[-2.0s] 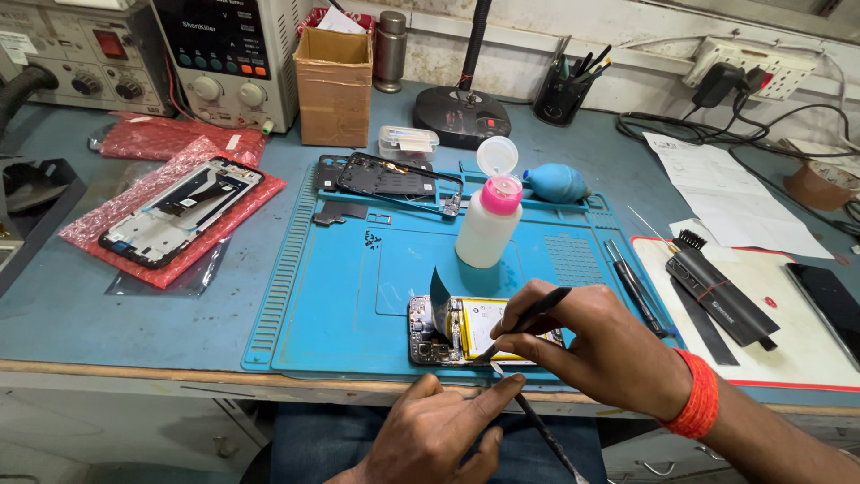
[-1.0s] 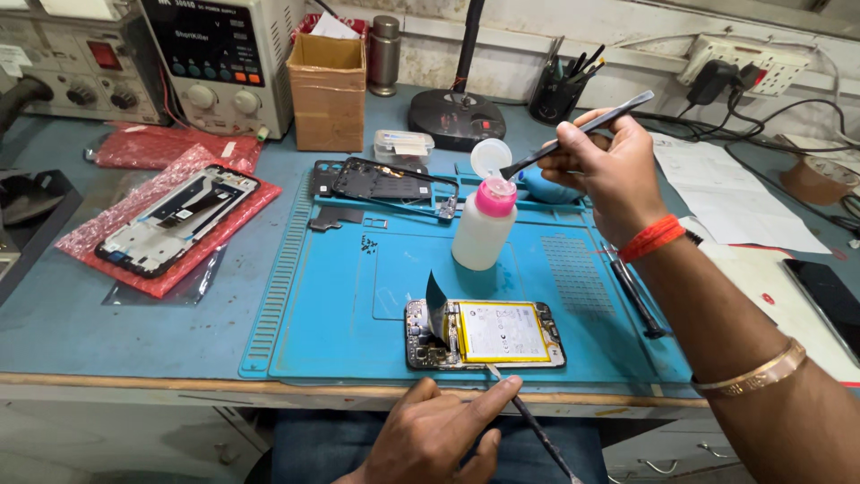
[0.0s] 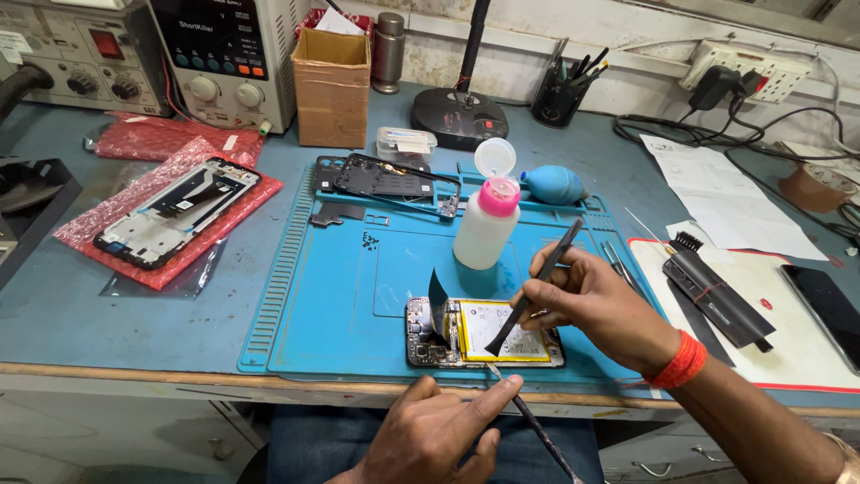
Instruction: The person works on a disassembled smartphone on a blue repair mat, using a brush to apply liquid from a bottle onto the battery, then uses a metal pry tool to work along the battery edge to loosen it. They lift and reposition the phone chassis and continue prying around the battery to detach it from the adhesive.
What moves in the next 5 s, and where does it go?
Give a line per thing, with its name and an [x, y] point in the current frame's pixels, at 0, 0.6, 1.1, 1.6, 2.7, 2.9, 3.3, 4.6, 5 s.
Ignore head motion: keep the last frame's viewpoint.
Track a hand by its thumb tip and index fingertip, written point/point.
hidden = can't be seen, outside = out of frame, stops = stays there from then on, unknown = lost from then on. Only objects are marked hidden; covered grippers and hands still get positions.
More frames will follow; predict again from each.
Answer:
black flat-tipped spudger: [535, 286] [541, 276] [557, 291] [578, 144] [571, 150] [573, 157] [564, 162] [534, 316] [542, 322]
right hand: [533, 283]/[535, 282] [522, 293]/[531, 282] [537, 304]/[542, 283] [567, 137]/[576, 137] [557, 143]/[569, 147] [558, 152]/[568, 156] [563, 148]/[565, 158] [512, 339]/[516, 326] [519, 343]/[524, 326]

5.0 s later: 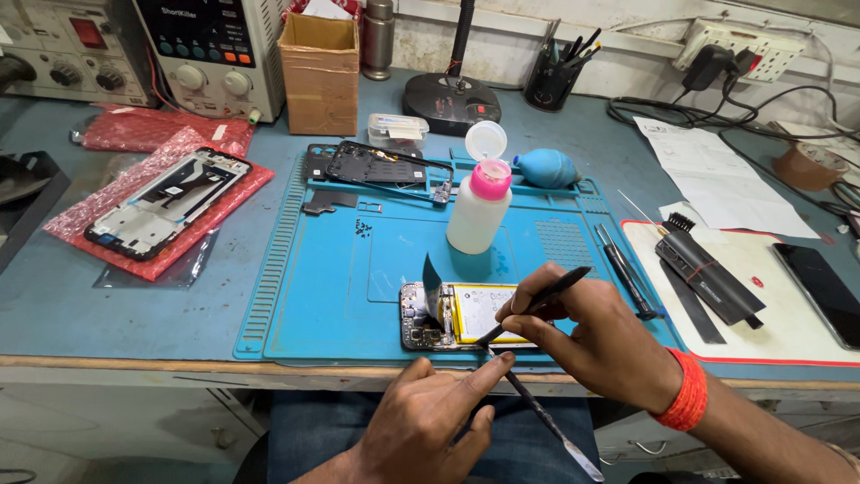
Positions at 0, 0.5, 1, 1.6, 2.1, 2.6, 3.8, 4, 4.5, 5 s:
opened smartphone with yellow-edged battery: [476, 316] [476, 316] [476, 316] [476, 316] [476, 316] [476, 316] [478, 305] [490, 326] [484, 331] [479, 327]
black flat-tipped spudger: [535, 304] [537, 308] [607, 224] [620, 281] stops
metal pry tool with dark grip: [543, 413] [543, 413] [543, 410] [546, 410] [575, 408] [497, 355] [587, 344] [574, 316] [601, 331] [594, 334]
left hand: [486, 416]/[507, 356] [484, 415]/[506, 357] [486, 416]/[506, 352] [483, 415]/[500, 351] [427, 369]/[424, 230] [418, 369]/[437, 236] [432, 349]/[452, 221] [430, 369]/[465, 235] [436, 374]/[422, 313] [435, 366]/[424, 313]
right hand: [514, 326]/[518, 309] [516, 329]/[519, 309] [605, 244]/[609, 208] [541, 436]/[514, 385] [543, 406]/[523, 373] [544, 411]/[517, 387] [565, 343]/[553, 329] [592, 325]/[571, 314] [591, 341]/[572, 327] [575, 345]/[554, 328]

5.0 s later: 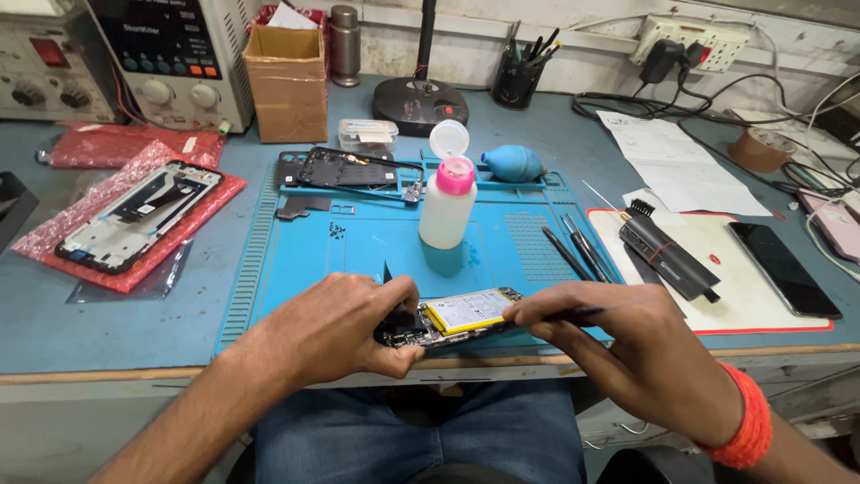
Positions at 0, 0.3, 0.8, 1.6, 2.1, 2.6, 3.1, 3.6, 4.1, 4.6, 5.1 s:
metal pry tool with dark grip: [562, 316] [545, 330] [564, 389] [566, 415] [565, 422] [560, 435] [485, 366] hidden hidden hidden [624, 339]
left hand: [416, 359]/[403, 310] [417, 356]/[401, 310] [414, 354]/[404, 306] [415, 356]/[403, 307] [412, 357]/[400, 307] [412, 357]/[400, 307] [413, 352]/[396, 311] [417, 355]/[397, 315] [417, 361]/[396, 317] [409, 386]/[398, 316] [413, 386]/[418, 312]
right hand: [545, 328]/[524, 313] [526, 345]/[507, 323] [531, 380]/[512, 353] [530, 394]/[518, 366] [522, 394]/[516, 373] [527, 403]/[519, 384] [525, 414]/[515, 400] outside outside/[434, 476] [491, 480]/[466, 453] [606, 351]/[596, 342]

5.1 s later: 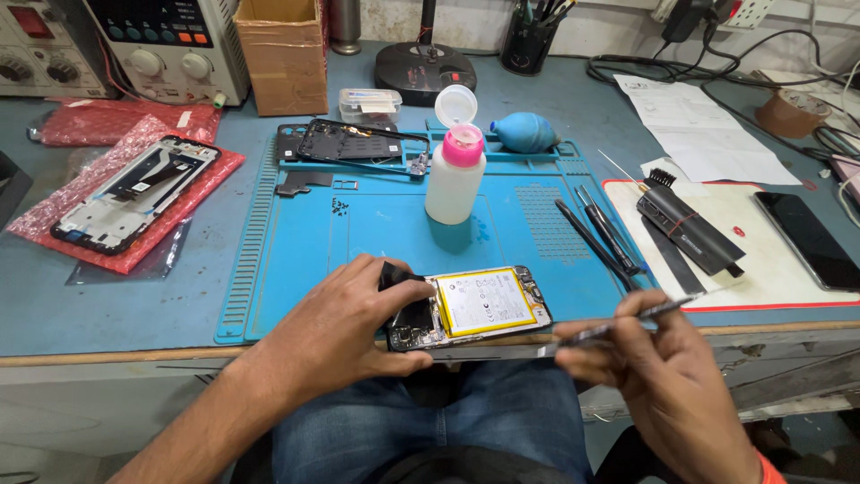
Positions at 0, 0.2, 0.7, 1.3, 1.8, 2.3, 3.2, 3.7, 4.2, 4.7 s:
opened smartphone with yellow-edged battery: [468, 308] [467, 305] [464, 299] [463, 300] [463, 298] [461, 298] [464, 300] [459, 292] stops
metal pry tool with dark grip: [640, 316] [621, 284] [559, 267] [539, 260] [538, 281] [523, 269] [581, 325] [628, 276] [647, 287] [641, 297]
left hand: [422, 364]/[426, 290] [424, 361]/[429, 289] [424, 352]/[425, 290] [423, 357]/[427, 287] [423, 356]/[431, 284] [424, 350]/[431, 279] [424, 351]/[427, 283] [411, 340]/[428, 275] [409, 344]/[431, 268] [410, 347]/[431, 270]
right hand: [621, 329]/[611, 319] [573, 313]/[577, 299] [524, 301]/[531, 285] [512, 295]/[515, 282] [518, 309]/[515, 298] [508, 308]/[502, 304] [551, 334]/[546, 322] [580, 300]/[577, 287] [587, 302]/[593, 286] [586, 309]/[592, 293]

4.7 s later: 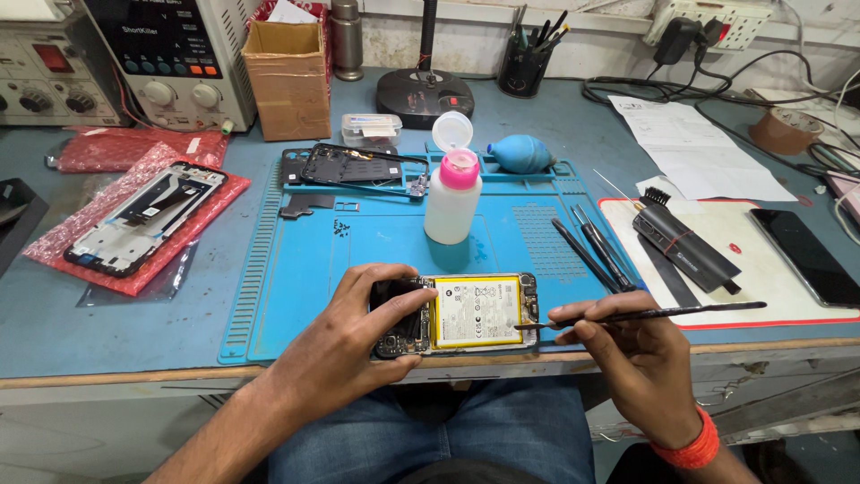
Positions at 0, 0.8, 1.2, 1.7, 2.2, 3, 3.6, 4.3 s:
metal pry tool with dark grip: [640, 315] [640, 311] [595, 297] [564, 278] [551, 273] [557, 279] [539, 283] [540, 322]
right hand: [585, 327]/[591, 310] [584, 323]/[587, 309] [558, 325]/[556, 311] [540, 316]/[536, 306] [534, 310]/[531, 309] [528, 320]/[530, 313] [513, 317]/[514, 315] [519, 345]/[502, 336]

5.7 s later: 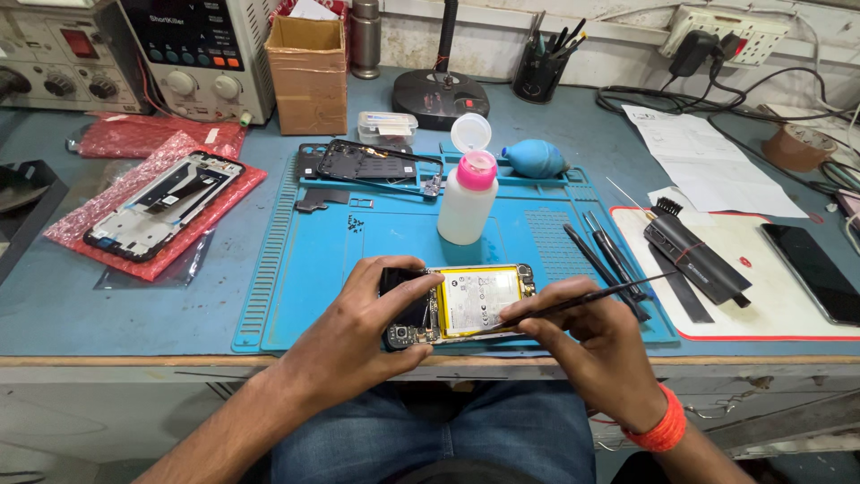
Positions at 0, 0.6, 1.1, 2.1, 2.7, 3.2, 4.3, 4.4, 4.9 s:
metal pry tool with dark grip: [575, 301] [546, 296] [545, 289] [508, 296] [506, 293] [550, 340] [475, 357] [476, 360] [538, 418]
right hand: [528, 325]/[533, 305] [512, 323]/[517, 309] [508, 321]/[510, 307] [487, 326]/[477, 317] [489, 325]/[486, 320] [511, 348]/[507, 340] [484, 396]/[490, 395] [485, 398]/[489, 396] [503, 391]/[488, 372]

